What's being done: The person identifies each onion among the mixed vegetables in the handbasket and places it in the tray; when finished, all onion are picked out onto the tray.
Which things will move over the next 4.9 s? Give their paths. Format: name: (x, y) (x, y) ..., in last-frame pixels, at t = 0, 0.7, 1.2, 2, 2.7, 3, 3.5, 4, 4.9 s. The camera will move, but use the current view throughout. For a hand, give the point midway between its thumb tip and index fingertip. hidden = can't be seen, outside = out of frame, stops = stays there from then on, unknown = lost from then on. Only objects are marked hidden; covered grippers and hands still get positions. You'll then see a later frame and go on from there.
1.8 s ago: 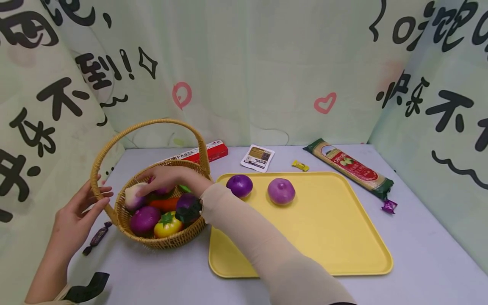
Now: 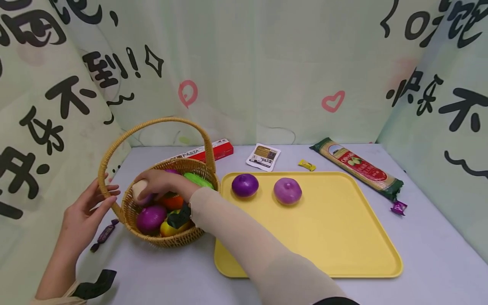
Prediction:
white and purple onion: (143, 192) (149, 189) (153, 187) (164, 180) (172, 179) (177, 178) (185, 177) (196, 173) (212, 172)
right hand: (146, 192) (152, 189) (155, 186) (167, 178) (175, 177) (179, 175) (187, 175) (197, 171) (214, 171)

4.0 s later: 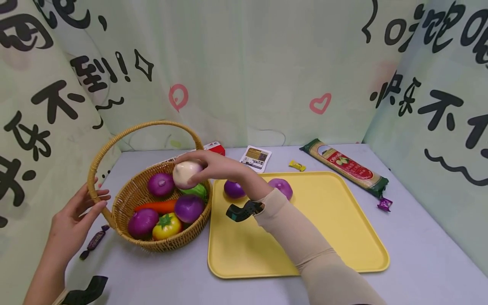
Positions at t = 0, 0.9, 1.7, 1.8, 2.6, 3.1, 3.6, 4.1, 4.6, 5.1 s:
white and purple onion: (188, 175) (204, 173) (212, 177) (213, 177) (229, 181) (246, 180) (262, 178) (272, 177) (281, 176) (289, 175)
right hand: (189, 173) (206, 173) (214, 175) (216, 175) (231, 178) (249, 177) (264, 175) (275, 174) (283, 173) (292, 173)

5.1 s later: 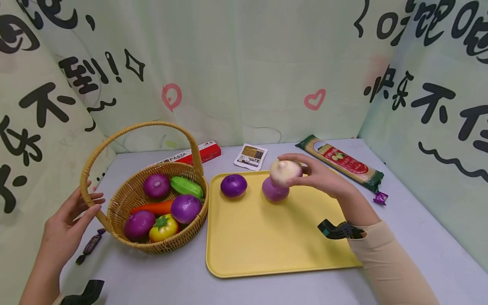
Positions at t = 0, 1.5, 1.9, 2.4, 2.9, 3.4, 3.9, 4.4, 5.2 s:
white and purple onion: (285, 173) (305, 174) (309, 176) (314, 178) (317, 182) (317, 184) (317, 186) stops
right hand: (288, 170) (308, 171) (311, 172) (317, 173) (322, 178) (321, 181) (321, 182) (327, 179) (336, 165)

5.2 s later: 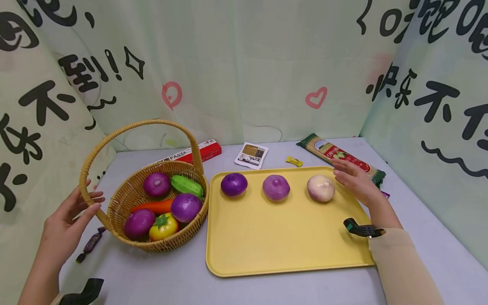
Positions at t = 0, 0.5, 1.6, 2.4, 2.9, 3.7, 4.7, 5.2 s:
right hand: (337, 164) (339, 164) (335, 162) (322, 161) (303, 161) (274, 159) (237, 163) (220, 168)

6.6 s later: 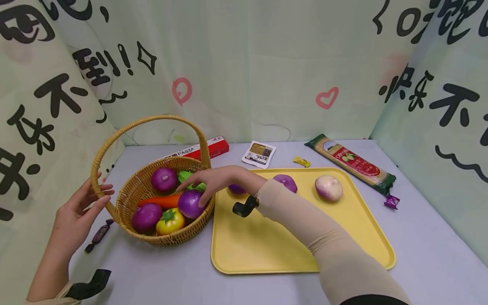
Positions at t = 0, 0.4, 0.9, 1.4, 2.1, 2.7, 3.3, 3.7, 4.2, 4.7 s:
dark purple onion: (192, 204) (191, 204) (184, 207) (183, 208) (188, 204) (194, 201) (205, 196) (221, 199) (230, 206) (234, 210)
right hand: (196, 197) (191, 199) (191, 200) (190, 203) (195, 199) (201, 196) (213, 191) (228, 194) (237, 201) (241, 205)

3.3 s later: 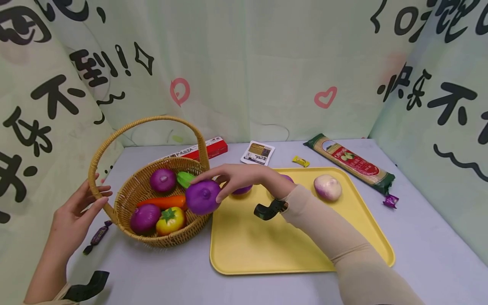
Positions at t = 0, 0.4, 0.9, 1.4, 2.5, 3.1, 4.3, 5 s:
dark purple onion: (203, 197) (219, 199) (229, 206) (233, 211) (238, 220) stops
right hand: (211, 192) (226, 195) (236, 202) (239, 205) (244, 213) (245, 214) (247, 195) (245, 192)

